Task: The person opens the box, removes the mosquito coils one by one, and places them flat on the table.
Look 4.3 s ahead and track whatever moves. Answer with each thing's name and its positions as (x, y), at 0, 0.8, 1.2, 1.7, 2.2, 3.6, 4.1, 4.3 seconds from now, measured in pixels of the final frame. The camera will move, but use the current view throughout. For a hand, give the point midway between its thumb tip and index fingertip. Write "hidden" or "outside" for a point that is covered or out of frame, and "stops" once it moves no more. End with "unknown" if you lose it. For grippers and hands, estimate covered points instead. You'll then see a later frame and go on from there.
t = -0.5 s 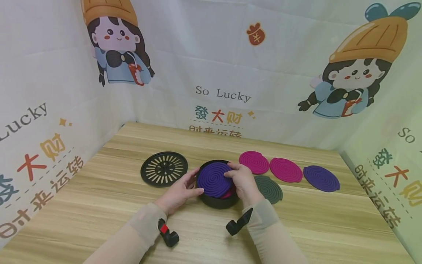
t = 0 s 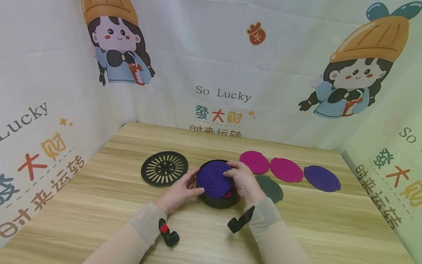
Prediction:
purple mosquito coil: (216, 180) (215, 180) (215, 179) (215, 179) (216, 178) (250, 174) (264, 176) (269, 177)
right hand: (219, 166) (219, 166) (219, 166) (218, 166) (220, 165) (251, 165) (264, 168) (268, 169)

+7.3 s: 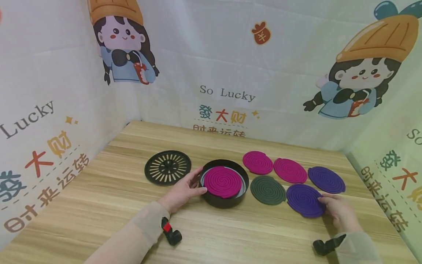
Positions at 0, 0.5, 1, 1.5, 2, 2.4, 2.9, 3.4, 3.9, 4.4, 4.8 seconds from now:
right hand: (307, 192) (309, 192) (306, 180) (279, 160) (247, 156) (232, 159) (226, 161) stops

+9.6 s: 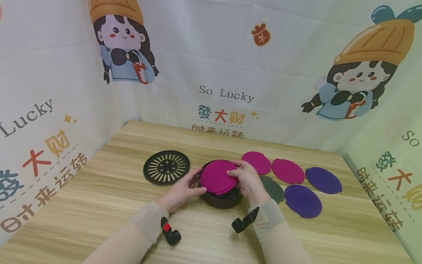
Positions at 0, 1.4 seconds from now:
pink mosquito coil: (219, 177) (250, 172)
right hand: (223, 164) (252, 163)

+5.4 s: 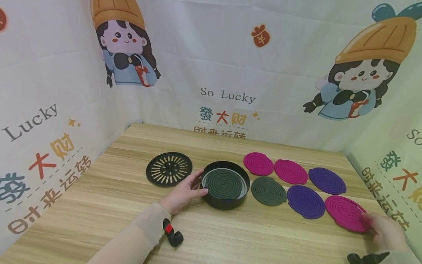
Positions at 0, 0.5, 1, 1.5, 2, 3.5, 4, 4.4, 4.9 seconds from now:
right hand: (348, 208) (352, 209) (346, 194) (292, 169) (254, 160) (224, 165) stops

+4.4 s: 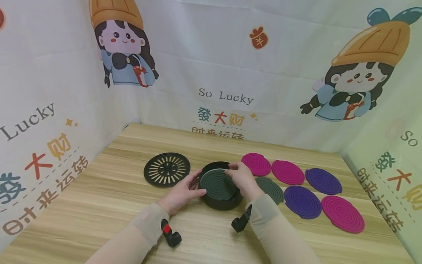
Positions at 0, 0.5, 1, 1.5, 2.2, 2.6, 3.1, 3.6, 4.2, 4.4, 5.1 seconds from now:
dark green mosquito coil: (219, 185) (218, 184) (218, 183) (218, 182) (217, 182) (217, 182) (217, 182) (218, 179) (229, 175) (236, 176) (263, 185)
right hand: (221, 165) (221, 165) (222, 165) (223, 166) (220, 167) (220, 167) (220, 168) (222, 166) (233, 163) (239, 164) (263, 173)

